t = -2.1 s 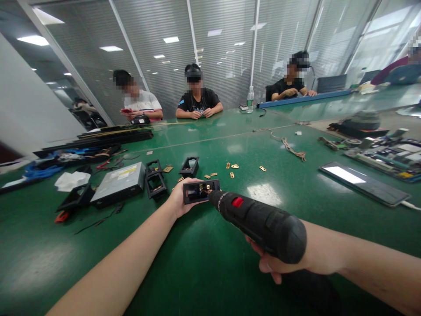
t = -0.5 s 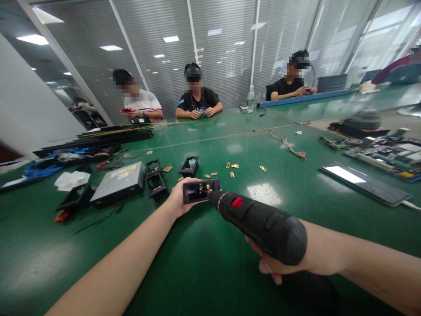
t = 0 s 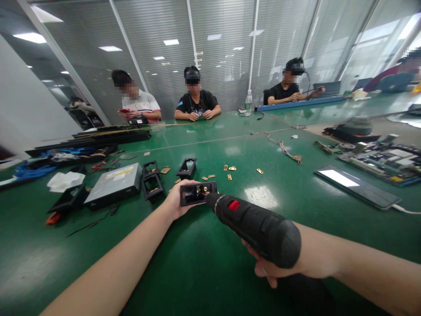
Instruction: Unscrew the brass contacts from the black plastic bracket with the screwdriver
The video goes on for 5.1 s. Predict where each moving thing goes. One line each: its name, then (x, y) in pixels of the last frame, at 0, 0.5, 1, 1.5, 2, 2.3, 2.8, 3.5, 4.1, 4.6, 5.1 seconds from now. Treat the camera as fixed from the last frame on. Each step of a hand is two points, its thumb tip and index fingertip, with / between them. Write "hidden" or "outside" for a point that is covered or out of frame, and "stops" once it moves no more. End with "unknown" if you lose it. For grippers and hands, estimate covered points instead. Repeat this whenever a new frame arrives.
black cordless screwdriver: (254, 227) (254, 227) (255, 228) (254, 228) (254, 229) (254, 229) (254, 228) (253, 229) (245, 226) (245, 221) (247, 218)
right hand: (255, 292)/(261, 271) (259, 294)/(257, 271) (256, 295)/(264, 275) (258, 294)/(248, 260) (254, 294)/(254, 267) (252, 292)/(258, 270) (252, 292)/(262, 272) (255, 292)/(261, 272) (256, 287)/(255, 262) (254, 283)/(245, 249) (255, 277)/(248, 246)

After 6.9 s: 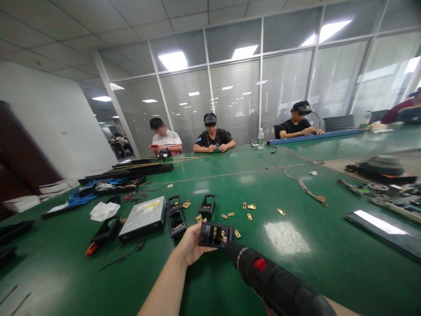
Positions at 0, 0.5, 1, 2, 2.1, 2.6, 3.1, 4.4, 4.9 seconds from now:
left hand: (207, 222)/(214, 228) (209, 219)/(218, 231) (209, 220)/(215, 227) (211, 218)/(215, 227) (210, 212)/(214, 229) (210, 214)/(214, 224) (213, 216)/(214, 224) stops

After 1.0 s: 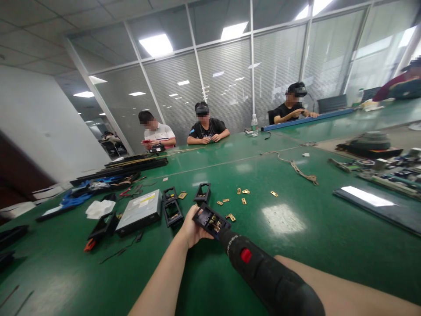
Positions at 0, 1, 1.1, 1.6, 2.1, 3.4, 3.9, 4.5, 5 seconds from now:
black cordless screwdriver: hidden (274, 281) (274, 281) (271, 283) (271, 280) hidden (274, 281) (269, 269) (271, 278)

